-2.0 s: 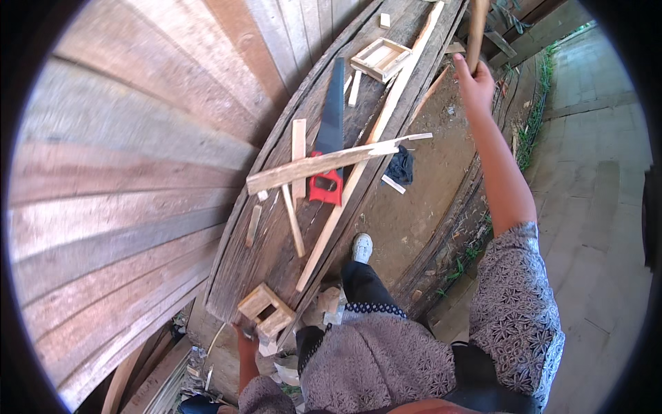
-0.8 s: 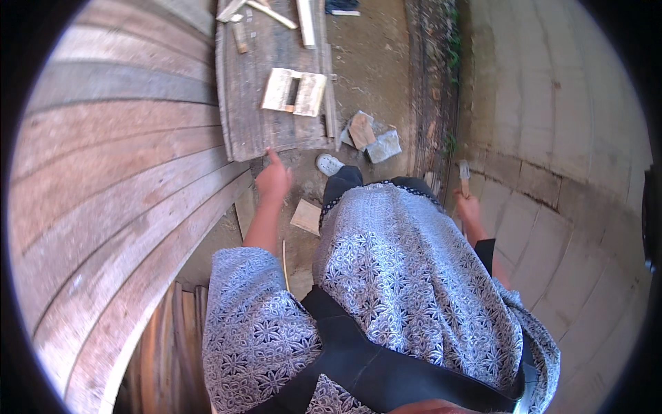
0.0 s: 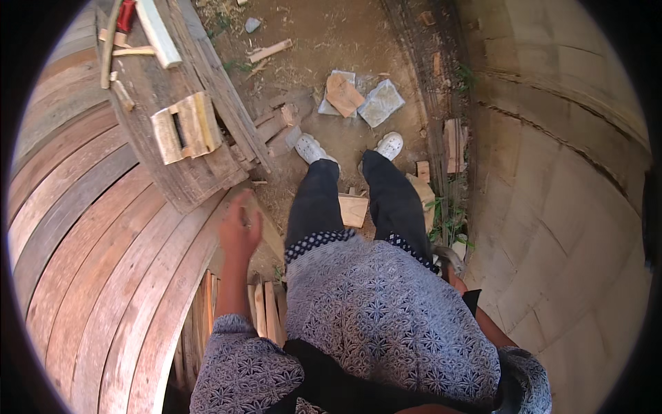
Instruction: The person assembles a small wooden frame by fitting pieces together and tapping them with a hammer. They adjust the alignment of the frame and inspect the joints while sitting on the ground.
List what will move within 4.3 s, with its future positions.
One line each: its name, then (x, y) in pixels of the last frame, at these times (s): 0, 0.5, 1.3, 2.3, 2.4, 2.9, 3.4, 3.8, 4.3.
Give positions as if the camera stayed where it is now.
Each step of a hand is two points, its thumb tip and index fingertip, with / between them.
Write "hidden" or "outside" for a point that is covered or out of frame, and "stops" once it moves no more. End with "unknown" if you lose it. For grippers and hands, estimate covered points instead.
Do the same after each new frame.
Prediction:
claw hammer with wooden handle: (451, 267) (442, 97) (435, 138) (401, 156) (403, 154) (399, 156) (429, 154) (431, 172) (415, 193)
small wooden frame: (186, 128) (186, 128) (186, 128) (186, 128) (186, 128) (164, 131) (392, 139) (348, 85) (340, 90)
short flat wooden slat: (167, 138) hidden hidden hidden hidden hidden hidden (331, 85) (325, 89)
left hand: (259, 206)/(249, 192) (355, 140)/(353, 133) (339, 142)/(344, 137) (150, 118)/(137, 108) (148, 114)/(134, 105) (143, 128)/(131, 117) (345, 122)/(340, 113) (343, 103)/(344, 101) (337, 107)/(336, 105)
right hand: (434, 273)/(437, 265) (427, 91)/(431, 97) (447, 102)/(445, 103) (399, 136)/(399, 140) (402, 133)/(401, 136) (395, 141)/(396, 137) (437, 136)/(432, 129) (450, 153)/(445, 148) (433, 181)/(425, 169)

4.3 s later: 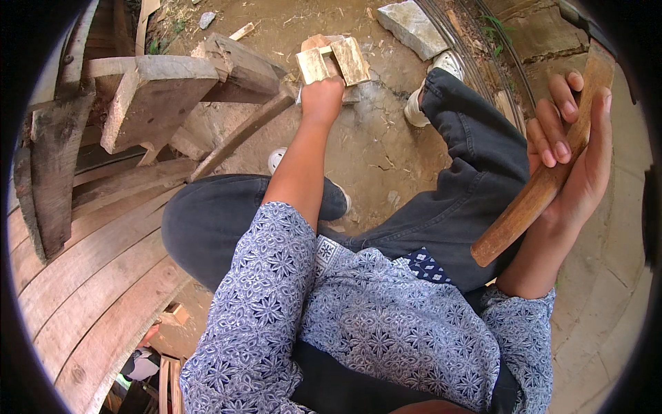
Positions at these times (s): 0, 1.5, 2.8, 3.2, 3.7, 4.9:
claw hammer with wooden handle: (564, 155) (471, 81) (474, 32) (476, 67) (470, 82) (432, 102)
left hand: (334, 92)/(333, 88) (421, 1)/outside unknown
right hand: (607, 100)/(572, 81) (439, 19)/(449, 15) (410, 15)/(445, 7) (442, 43)/(464, 40) (449, 53)/(465, 53) (401, 46)/(414, 50)

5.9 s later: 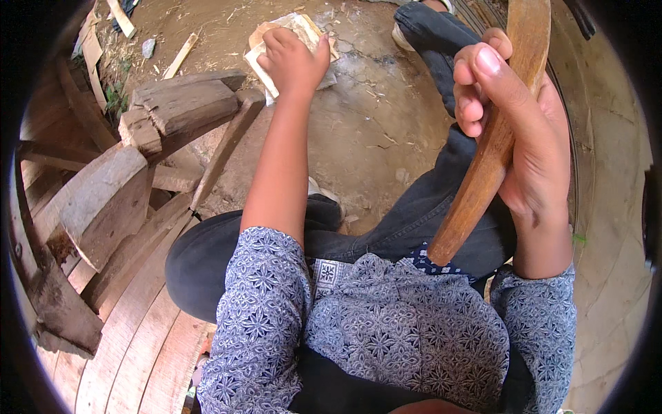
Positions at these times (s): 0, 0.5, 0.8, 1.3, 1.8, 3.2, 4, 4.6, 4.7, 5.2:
claw hammer with wooden handle: (509, 109) (522, 132) (531, 131) hidden hidden (527, 132) (519, 130) (522, 133) (519, 133) (464, 122)
small wooden frame: (293, 50) (290, 51) (289, 51) (296, 47) (288, 51) (289, 51) (290, 51) (292, 51) (292, 52) (289, 67)
short flat wooden slat: (263, 68) (259, 69) (257, 71) (269, 34) (251, 70) stops
left hand: (323, 39)/(289, 36) (315, 43)/(283, 40) (308, 46)/(277, 43) (283, 36)/(253, 40) (303, 42)/(270, 40) (305, 42)/(272, 37) (307, 42)/(277, 39) (308, 41)/(278, 38) (307, 40)/(277, 38) (277, 43)/(275, 40)
right hand: (482, 48)/(477, 47) (501, 41)/(516, 47) (513, 29)/(526, 42) unknown

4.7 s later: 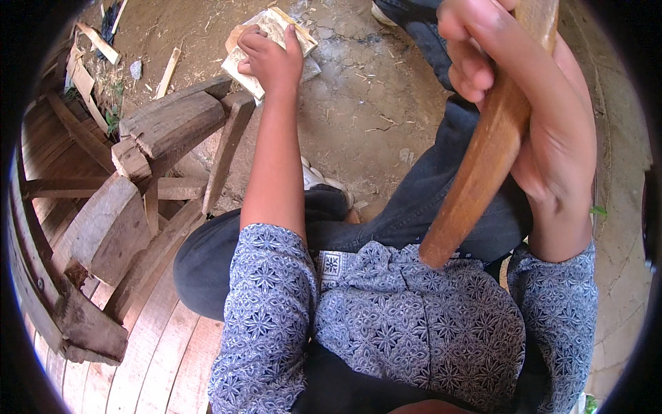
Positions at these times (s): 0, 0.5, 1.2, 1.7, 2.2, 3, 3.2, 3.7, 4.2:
claw hammer with wooden handle: (507, 114) (453, 100) (410, 85) (400, 78) (370, 51) (351, 49) (358, 47) (366, 39) (366, 43)
small wooden frame: (274, 46) (272, 62) stops
left hand: (293, 30)/(261, 33) (261, 38)/(261, 35) (291, 45)/(290, 39) (292, 47)/(289, 42) (292, 48)/(289, 44) (291, 45)/(291, 40) (293, 44)/(294, 39) (299, 40)/(299, 35) (297, 41)/(298, 36)
right hand: outside outside (340, 41)/(362, 30) (338, 9)/(353, 21) (324, 50)/(335, 39) (323, 50)/(334, 44) (330, 49)/(346, 46) (340, 43)/(353, 38) (338, 45)/(351, 39)

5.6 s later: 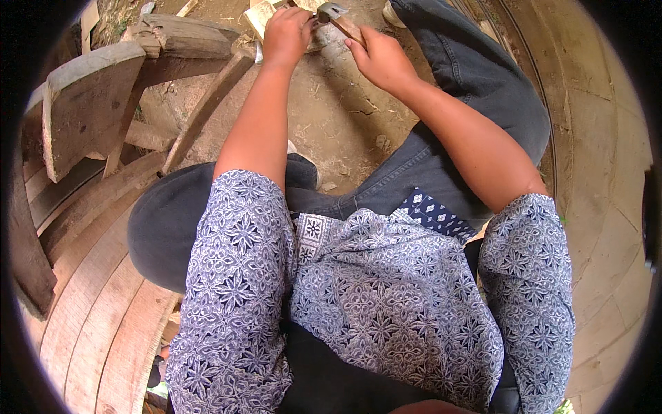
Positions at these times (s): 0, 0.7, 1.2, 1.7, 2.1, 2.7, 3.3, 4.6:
claw hammer with wooden handle: (362, 43) (375, 30) (369, 40) (401, 34) (396, 39) (385, 34) (369, 35) (381, 51)
small wooden frame: (290, 16) (292, 8) (297, 10) (336, 2) (332, 2) (324, 6) (316, 12) (320, 17)
short flat wooden slat: (259, 19) (270, 18) (275, 27) (323, 24) (323, 27) (325, 29) (318, 32) (335, 56)
left hand: (307, 22)/(308, 22) (262, 15)/(252, 12) (250, 31)/(254, 33) (269, 26)/(271, 27) (271, 3)/(267, 4) (280, 3)/(276, 4) (276, 13)/(276, 15) (309, 5)/outside
right hand: (346, 37)/(359, 37) (346, 3)/(363, 13) (360, 8)/(354, 19) (395, 1)/(394, 11) (391, 4)/(391, 12) (372, 0)/(379, 8) (354, 5)/(375, 7) (351, 45)/(358, 34)

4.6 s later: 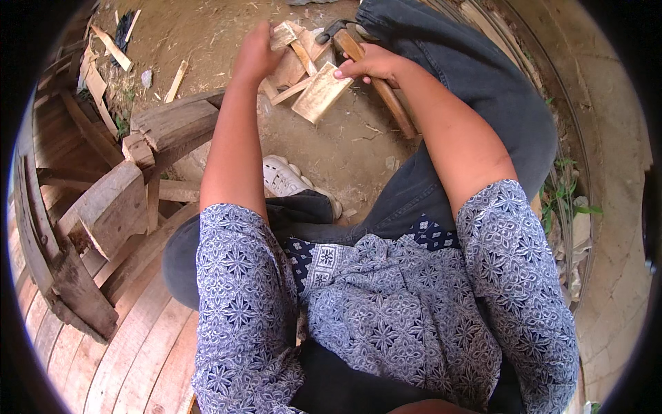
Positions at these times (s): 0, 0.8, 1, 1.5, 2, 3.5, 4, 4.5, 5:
claw hammer with wooden handle: (367, 72) (358, 61) (354, 56) (355, 61) (358, 64) (357, 64) (359, 51) (332, 48) (341, 65)
short flat wooden slat: (323, 92) (348, 90) stops
left hand: (286, 47)/(271, 32) (283, 49)/(266, 36) (277, 38)/(264, 32) (275, 34)/(279, 25) (287, 36)/(286, 31) (292, 35)/(290, 30) (296, 35)/(295, 28) stops
right hand: (334, 77)/(342, 61) (326, 55)/(341, 44) (320, 50)/(337, 42) (319, 47)/(337, 45) (319, 49)/(337, 46) (321, 52)/(333, 48) (313, 25)/(327, 17) (299, 40)/(306, 23) (308, 43)/(319, 29)

